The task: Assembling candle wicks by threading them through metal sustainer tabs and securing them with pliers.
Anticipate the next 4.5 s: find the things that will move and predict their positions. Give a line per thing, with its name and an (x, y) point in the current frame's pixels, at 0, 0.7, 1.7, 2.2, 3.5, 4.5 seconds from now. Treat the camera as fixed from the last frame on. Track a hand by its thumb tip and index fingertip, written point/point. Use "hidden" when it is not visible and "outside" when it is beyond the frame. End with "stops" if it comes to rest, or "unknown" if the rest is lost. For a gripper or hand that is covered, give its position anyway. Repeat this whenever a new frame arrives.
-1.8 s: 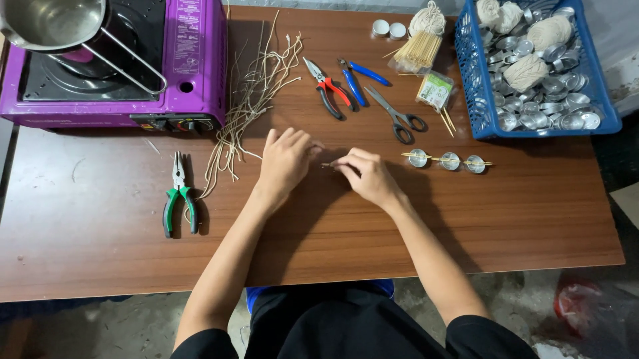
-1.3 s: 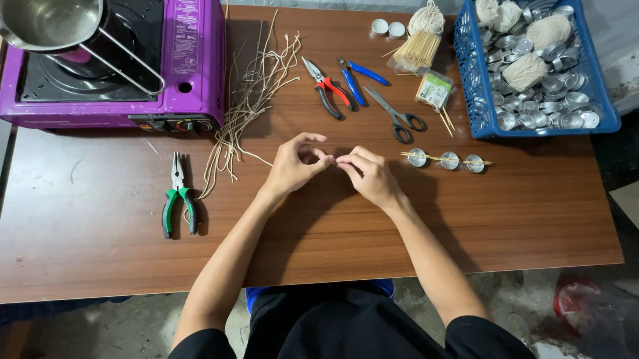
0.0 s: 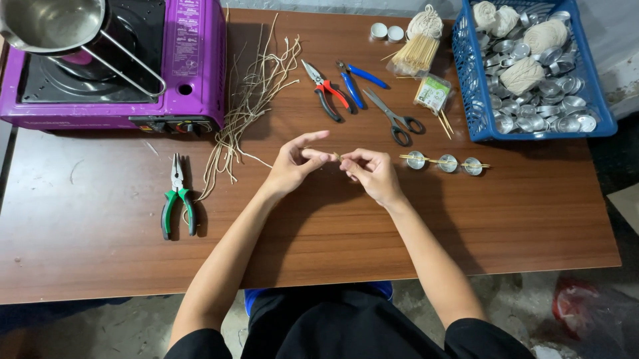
pair of wooden toothpicks: (336, 158) (334, 168) (331, 163) (319, 149) stops
blue-handled wire cutters: (355, 79) (355, 79) (355, 79) (355, 79) (336, 150) (342, 150)
left hand: (330, 158)/(331, 131) (334, 172)/(330, 144) (328, 162)/(319, 140) (311, 136)/(312, 135) (319, 138)/(316, 132) (321, 139)/(321, 133)
right hand: (342, 162)/(340, 160) (336, 169)/(335, 167) (331, 166)/(329, 160) (349, 139)/(355, 127) (336, 168)/(340, 141) (334, 166)/(351, 142)

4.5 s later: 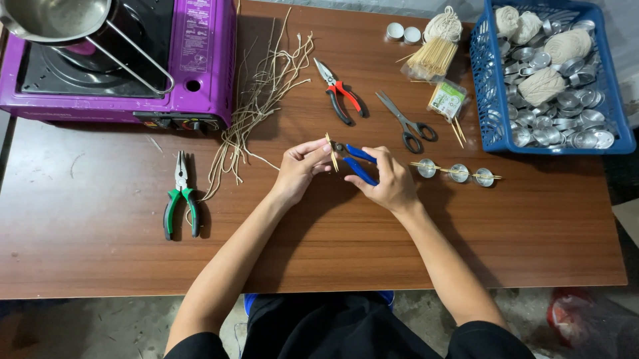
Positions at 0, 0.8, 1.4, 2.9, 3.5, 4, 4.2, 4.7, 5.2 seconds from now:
pair of wooden toothpicks: (332, 153) (332, 152) (331, 154) (304, 139) (307, 128) (306, 128) (306, 125) (318, 139) (326, 151)
blue-handled wire cutters: (355, 160) (347, 161) (347, 162) (356, 159) (378, 69) stops
left hand: (333, 146)/(332, 138) (331, 147)/(328, 138) (333, 149)/(327, 141) (302, 128)/(303, 127) (304, 131)/(299, 121) (298, 130)/(288, 109) (298, 131)/(289, 109) (320, 143)/(312, 121) (326, 155)/(320, 130)
right hand: (345, 175)/(364, 150) (355, 170)/(353, 169) (355, 172)/(354, 169) (353, 171)/(370, 146) (369, 76)/(394, 66) (327, 115)/(350, 91) (329, 112)/(347, 90) (323, 134)/(322, 128) (330, 146)/(329, 147)

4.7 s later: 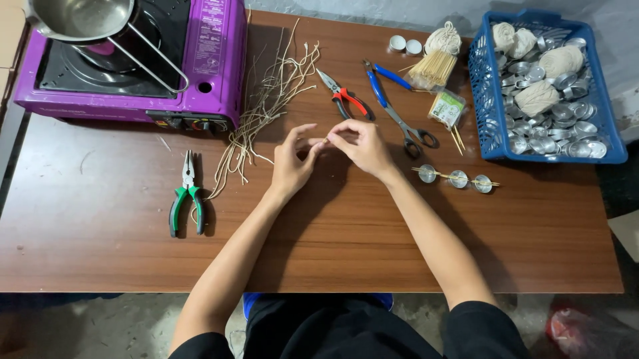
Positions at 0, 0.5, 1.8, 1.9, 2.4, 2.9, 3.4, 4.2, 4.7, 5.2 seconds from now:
pair of wooden toothpicks: (323, 142) (331, 153) (332, 154) (332, 153) (335, 143) (319, 129) (320, 127) (324, 135) stops
red and black needle-nose pliers: (341, 95) (341, 95) (341, 95) (341, 95) (341, 95) (341, 96) (356, 129) (344, 163) stops
left hand: (326, 145)/(318, 125) (331, 157)/(326, 134) (332, 161)/(324, 139) (330, 162)/(324, 140) (326, 149)/(322, 137) (308, 132)/(302, 122) (309, 131)/(309, 130) (314, 135)/(315, 140) (317, 134)/(319, 130) (320, 139)/(321, 135)
right hand: (328, 137)/(328, 131) (335, 149)/(334, 150) (336, 147)/(336, 150) (335, 150)/(335, 151) (348, 139)/(347, 135) (331, 123)/(355, 105) (365, 134)/(363, 142) (346, 177)/(352, 183) stops

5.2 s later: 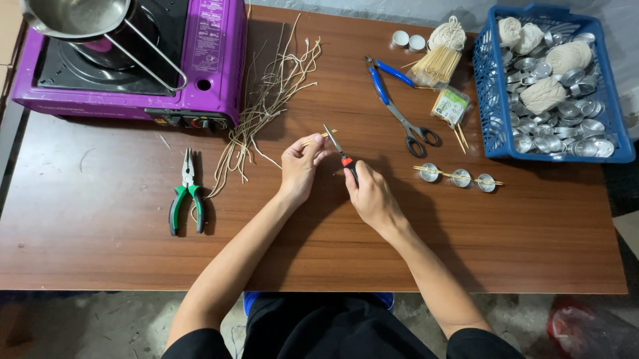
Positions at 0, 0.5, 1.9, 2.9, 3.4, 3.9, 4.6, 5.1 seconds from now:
left hand: (320, 137)/(322, 133) (320, 136)/(322, 137) (323, 138)/(319, 151) (324, 137)/(323, 145) stops

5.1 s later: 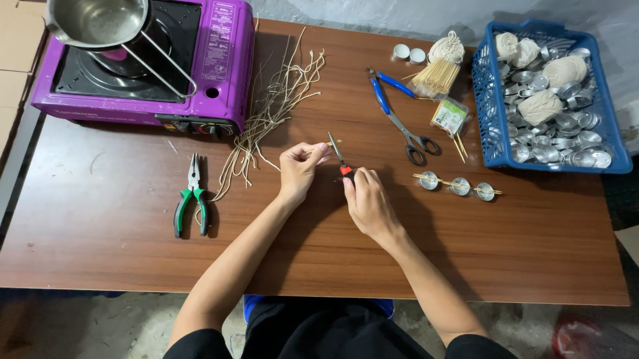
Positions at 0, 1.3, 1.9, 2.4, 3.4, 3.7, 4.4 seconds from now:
red and black needle-nose pliers: (345, 170) (346, 170) (347, 169) (347, 169) (347, 169) (348, 169) (366, 110)
left hand: (327, 143)/(326, 149) (331, 144)/(326, 139) (332, 146)/(327, 141) (332, 146)/(327, 141) (331, 147)/(326, 142) (331, 146)/(326, 141) (322, 142)/(314, 127)
right hand: (344, 181)/(352, 187) (347, 179)/(352, 186) (348, 179)/(353, 187) (347, 180)/(353, 186) (347, 180)/(353, 183) (347, 179)/(353, 182) (360, 123)/(374, 121)

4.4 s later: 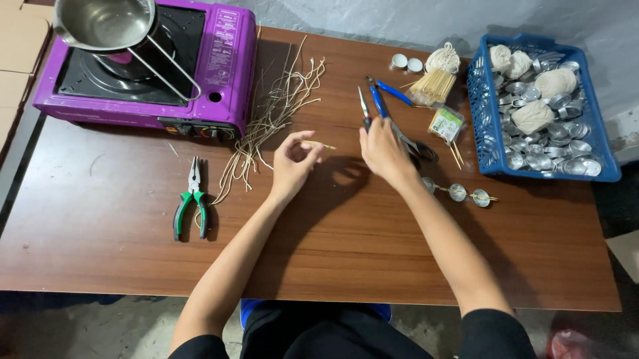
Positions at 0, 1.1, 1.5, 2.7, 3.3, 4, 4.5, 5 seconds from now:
pair of wooden toothpicks: (319, 145) (320, 164) stops
red and black needle-nose pliers: (366, 117) (351, 89) stops
black-handled scissors: (409, 144) (407, 142) (409, 141) (318, 184) (318, 180) (319, 181) (351, 161) (401, 131)
long strand of cotton wick string: (265, 164) (278, 167) (284, 171) (294, 156) (297, 157) (298, 157) hidden hidden
left hand: (323, 147)/(315, 132) (274, 182)/(269, 169) (286, 171)/(278, 164) (298, 162)/(286, 153) (305, 164)/(293, 158) (305, 163)/(296, 154) (277, 162)/(275, 156) (289, 147)/(292, 143)
right hand: (359, 129)/(373, 128) (414, 157)/(421, 143) (415, 159)/(419, 140) (310, 202)/(314, 202) (313, 201)/(318, 204) (313, 200)/(316, 203) (339, 175)/(348, 167) (394, 150)/(409, 146)

